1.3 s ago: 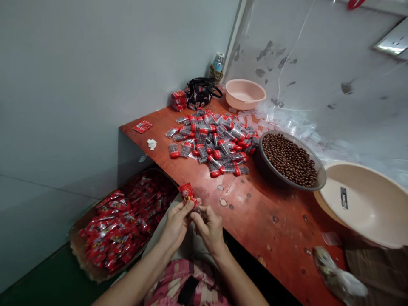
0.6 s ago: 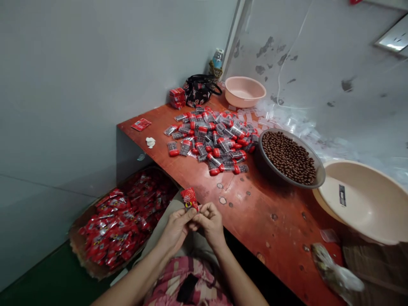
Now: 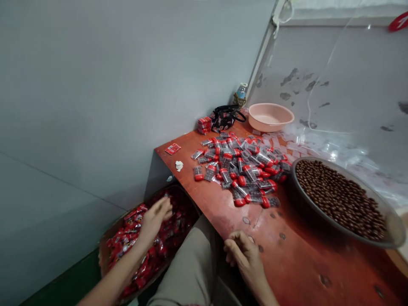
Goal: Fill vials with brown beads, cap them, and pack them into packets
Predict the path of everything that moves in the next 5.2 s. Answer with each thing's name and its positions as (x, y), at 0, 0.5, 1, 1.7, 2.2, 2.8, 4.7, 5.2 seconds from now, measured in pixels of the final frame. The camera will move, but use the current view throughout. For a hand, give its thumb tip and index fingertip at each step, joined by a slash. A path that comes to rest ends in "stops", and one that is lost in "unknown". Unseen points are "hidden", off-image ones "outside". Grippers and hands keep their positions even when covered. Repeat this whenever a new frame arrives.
thin stack of red packets: (173, 149) (173, 147) (182, 151) (225, 221) (221, 216) (186, 148) stops
small stack of shiny red packets: hidden hidden hidden hidden (222, 226) (228, 201) hidden (225, 240)
left hand: (168, 204)/(168, 199) (176, 150)/(171, 149) (184, 155)/(180, 155) (228, 224)/(223, 226) (218, 208)/(225, 210) (190, 146)/(188, 145) unknown

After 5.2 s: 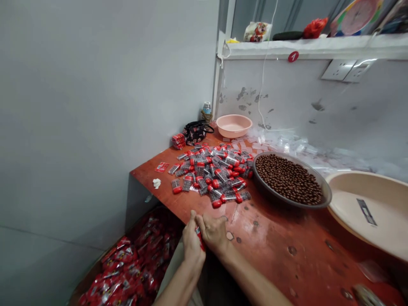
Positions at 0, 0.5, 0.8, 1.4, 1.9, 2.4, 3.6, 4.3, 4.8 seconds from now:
small stack of shiny red packets: (200, 239) (192, 228) (187, 223) (192, 215) (192, 210) (189, 221) (191, 207) stops
right hand: (197, 221)/(198, 228) (186, 225)/(189, 224) (182, 206)/(189, 206) (180, 197)/(186, 195) (199, 203)/(196, 201) (189, 235)/(186, 210) (197, 217)/(193, 211) (201, 214)/(201, 207) (198, 218)/(200, 206)

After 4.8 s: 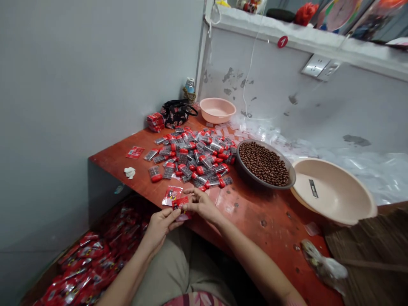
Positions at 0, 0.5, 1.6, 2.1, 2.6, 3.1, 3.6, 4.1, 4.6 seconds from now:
red printed packet: (182, 207) (179, 210) (181, 212) (187, 211) (188, 214) (185, 228) (180, 228) (198, 235) (199, 248)
red-capped vial of brown beads: hidden (207, 164) (191, 231) (194, 228) (195, 229) (192, 241) (187, 238) (203, 251) (205, 259)
left hand: (180, 211)/(184, 213) (180, 212)/(180, 216) (181, 214)/(181, 215) (190, 220)/(191, 219) (193, 224)/(193, 229) (192, 241)/(194, 239) (187, 237)/(191, 238) (202, 245)/(205, 250) (206, 260)/(208, 258)
right hand: (184, 207)/(184, 195) (203, 165)/(208, 158) (192, 238)/(191, 229) (194, 236)/(194, 226) (195, 238)/(197, 228) (194, 255)/(202, 248) (190, 255)/(197, 249) (209, 259)/(215, 254) (210, 272)/(216, 264)

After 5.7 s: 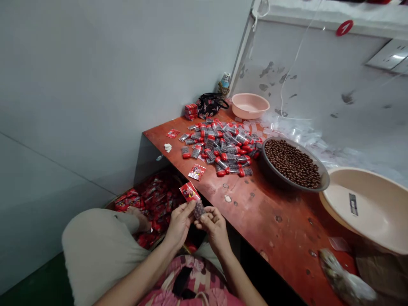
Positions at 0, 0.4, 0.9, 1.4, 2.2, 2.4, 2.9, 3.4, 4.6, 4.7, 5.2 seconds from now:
red printed packet: hidden hidden hidden hidden (197, 184) (194, 184) (189, 182) (195, 180) (200, 196) (198, 195) (189, 180)
red-capped vial of brown beads: hidden hidden hidden hidden hidden hidden (206, 191) (199, 193) (196, 207) (196, 206) (193, 191)
left hand: (194, 202)/(198, 203) (192, 200)/(193, 206) (168, 199)/(175, 200) (197, 174)/(200, 168) (196, 185)/(197, 187) (193, 186)/(194, 188) (187, 182)/(188, 182) (194, 180)/(194, 184) (202, 199)/(200, 206) (201, 198)/(199, 205) (190, 183)/(195, 186)
right hand: (203, 216)/(205, 211) (195, 207)/(198, 206) (192, 203)/(196, 201) (206, 194)/(206, 197) (207, 171)/(208, 167) (229, 158)/(225, 154) (208, 191)/(206, 192) (200, 196)/(198, 197) (201, 179)/(200, 182) (201, 177)/(201, 180) (197, 199)/(197, 197)

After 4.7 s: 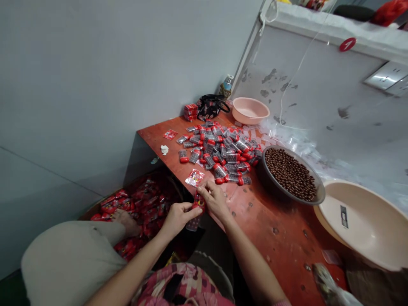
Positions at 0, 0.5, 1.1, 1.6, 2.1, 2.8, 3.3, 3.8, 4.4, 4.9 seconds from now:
red printed packet: (197, 207) (187, 190) (189, 192) (191, 193) (182, 195) hidden hidden hidden hidden hidden
red-capped vial of brown beads: (194, 219) (191, 202) (193, 205) (193, 206) (186, 204) hidden hidden hidden hidden hidden
red printed packet: hidden hidden hidden hidden hidden hidden (200, 186) (191, 194) (184, 184) (189, 185)
red-capped vial of brown beads: hidden hidden hidden hidden hidden hidden hidden (221, 172) (196, 201) (198, 199)
left hand: (200, 210)/(197, 217) (189, 194)/(193, 196) (193, 197)/(196, 198) (192, 198)/(197, 200) (186, 204)/(188, 205) (195, 181)/(197, 174) (198, 189)/(198, 179) (192, 194)/(192, 197) (185, 187)/(185, 187) (192, 188)/(193, 191)
right hand: (201, 187)/(200, 191) (195, 212)/(195, 208) (197, 213)/(197, 210) (197, 212)/(197, 211) (188, 208)/(195, 204) (203, 203)/(202, 207) (204, 180)/(207, 174) (217, 174)/(221, 171) (202, 206)/(198, 204) (204, 204)/(201, 201)

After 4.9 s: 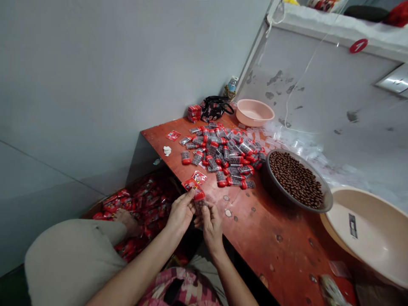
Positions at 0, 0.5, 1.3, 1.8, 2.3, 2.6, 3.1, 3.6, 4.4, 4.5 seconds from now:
red printed packet: (191, 187) (195, 188) (197, 188) (197, 189) (196, 190) (194, 189) (192, 192) (167, 187) hidden hidden
red-capped vial of brown beads: (200, 202) (202, 201) (202, 200) (201, 200) (197, 202) (196, 202) (195, 203) (171, 193) hidden hidden
left hand: (195, 191)/(195, 193) (199, 194)/(199, 197) (201, 197)/(202, 201) (201, 197)/(204, 199) (200, 198)/(204, 202) (198, 196)/(200, 197) (194, 196)/(198, 198) (170, 196)/(174, 196) (200, 186)/(203, 179) (201, 188)/(204, 180)
right hand: (206, 207)/(203, 204) (205, 207)/(203, 204) (205, 204)/(204, 203) (206, 203)/(203, 203) (204, 204)/(203, 204) (202, 207)/(201, 202) (201, 209)/(200, 205) (187, 202)/(191, 199) (209, 189)/(212, 182) (209, 186)/(213, 179)

